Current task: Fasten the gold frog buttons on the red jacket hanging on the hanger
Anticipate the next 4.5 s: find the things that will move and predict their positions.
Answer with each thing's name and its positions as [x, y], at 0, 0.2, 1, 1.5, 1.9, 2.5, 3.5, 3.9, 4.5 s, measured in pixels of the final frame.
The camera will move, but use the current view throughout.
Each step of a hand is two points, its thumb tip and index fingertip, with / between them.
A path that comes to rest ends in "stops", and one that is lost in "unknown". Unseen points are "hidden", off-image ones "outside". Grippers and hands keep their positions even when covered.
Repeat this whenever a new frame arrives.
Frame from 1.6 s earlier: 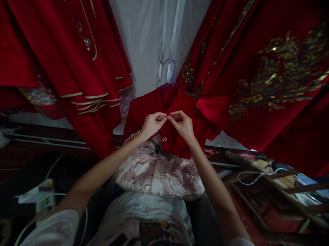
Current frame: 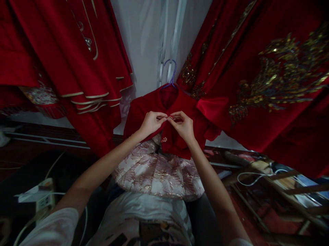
left hand: [167, 119]/[168, 117] [167, 119]/[168, 117] [169, 119]/[169, 117] [169, 118]/[170, 116] [169, 118]/[169, 116] [167, 119]/[169, 118] [166, 122]/[168, 123] [168, 124]/[171, 129] [168, 142]/[165, 144]
right hand: [169, 118]/[171, 116] [168, 118]/[171, 116] [169, 117]/[172, 115] [170, 115]/[173, 114] [170, 116]/[172, 114] [171, 118]/[171, 115] [174, 122]/[176, 117] [175, 122]/[176, 119] [168, 132]/[170, 126]

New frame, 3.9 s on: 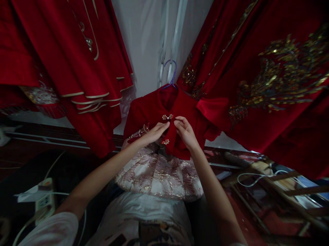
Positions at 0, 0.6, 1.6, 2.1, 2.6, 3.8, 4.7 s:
left hand: [168, 124]/[171, 130] [169, 143]/[165, 144] [160, 133]/[160, 133] [157, 128]/[155, 113] [150, 124]/[148, 122] [148, 124]/[148, 123] [149, 127]/[148, 125]
right hand: [175, 122]/[176, 119] [168, 132]/[170, 126] [159, 135]/[162, 131] [161, 133]/[162, 131] [161, 132]/[163, 130] [150, 125]/[148, 123] [151, 125]/[149, 124]

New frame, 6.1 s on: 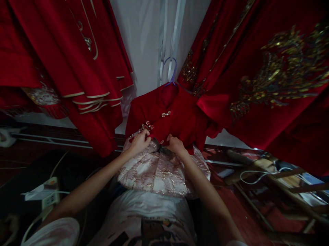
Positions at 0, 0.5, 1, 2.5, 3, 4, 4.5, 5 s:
left hand: [148, 137]/[149, 136] [147, 136]/[148, 132] [144, 138]/[143, 132] [146, 139]/[143, 139] [145, 136]/[140, 137] [145, 138]/[145, 138] [148, 140]/[147, 139] [147, 139]/[147, 136]
right hand: [166, 146]/[167, 141] [167, 139]/[170, 132] [157, 144]/[159, 140] [157, 142]/[159, 140] [157, 144]/[159, 140] [156, 146]/[159, 143] [151, 140]/[153, 138] [151, 140]/[152, 138]

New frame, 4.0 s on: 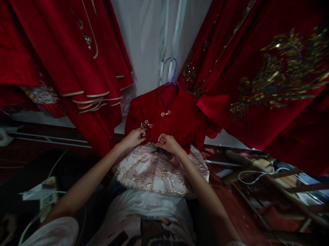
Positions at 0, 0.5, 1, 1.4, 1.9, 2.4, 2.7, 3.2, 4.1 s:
left hand: [145, 138]/[145, 137] [148, 140]/[147, 139] [147, 138]/[147, 136] [150, 141]/[149, 140] [150, 140]/[150, 140] [148, 140]/[149, 140] [149, 139]/[150, 139] [150, 143]/[150, 141] [148, 141]/[148, 140]
right hand: [156, 146]/[159, 142] [151, 139]/[153, 138] [151, 140]/[152, 138] [151, 140]/[152, 139] [152, 139]/[152, 138] [152, 140]/[152, 139] [152, 140]/[153, 139] [153, 142]/[153, 139] [165, 130]/[168, 118]

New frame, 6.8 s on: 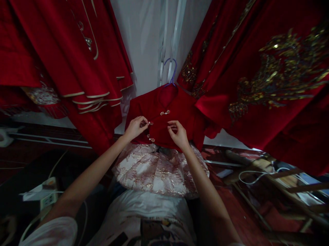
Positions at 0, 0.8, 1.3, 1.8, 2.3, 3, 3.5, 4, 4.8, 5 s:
red jacket with gold buttons: [166, 119] [166, 120] [166, 120] [166, 119] [167, 119] [168, 119] [169, 114] [167, 107] [170, 123] [170, 123]
pink brocade dress: [160, 169] [160, 169] [160, 169] [160, 169] [160, 169] [160, 169] [160, 169] [160, 169] [162, 157] [162, 157]
left hand: [148, 124]/[148, 123] [149, 126]/[149, 125] [151, 141]/[151, 139] [151, 140]/[151, 140] [166, 116]/[167, 112] [168, 113]/[167, 112] [154, 116]/[154, 118] [146, 107]/[143, 102] [141, 96]/[143, 99] [135, 98]/[136, 101]
right hand: [170, 127]/[168, 123] [169, 127]/[168, 124] [168, 128]/[167, 124] [168, 128]/[167, 125] [169, 127]/[168, 124] [175, 120]/[174, 116] [167, 107]/[181, 105] [189, 101]/[198, 101] [203, 103]/[201, 104] [210, 103]/[209, 104]

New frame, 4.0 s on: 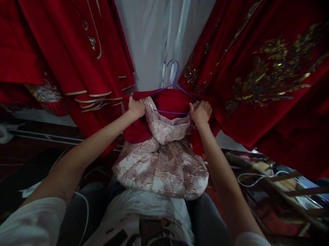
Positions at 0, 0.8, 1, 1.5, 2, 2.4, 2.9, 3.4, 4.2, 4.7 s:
red jacket with gold buttons: [169, 107] [171, 124] stops
left hand: [147, 107]/[144, 102] [143, 96]/[144, 99] [137, 98]/[137, 101] [151, 114]/[152, 115] [169, 125]/[167, 126] [167, 127]/[166, 128] [167, 127]/[166, 128] [169, 128]/[169, 130] [134, 102]/[136, 106] [127, 103]/[130, 107]
right hand: [190, 102]/[199, 102] [204, 105]/[202, 105] [211, 105]/[209, 106] [198, 127]/[198, 129] [209, 120]/[209, 122] [214, 119]/[214, 119] [213, 119]/[212, 119] [211, 112]/[211, 113] [196, 104]/[197, 108] [197, 103]/[199, 108]

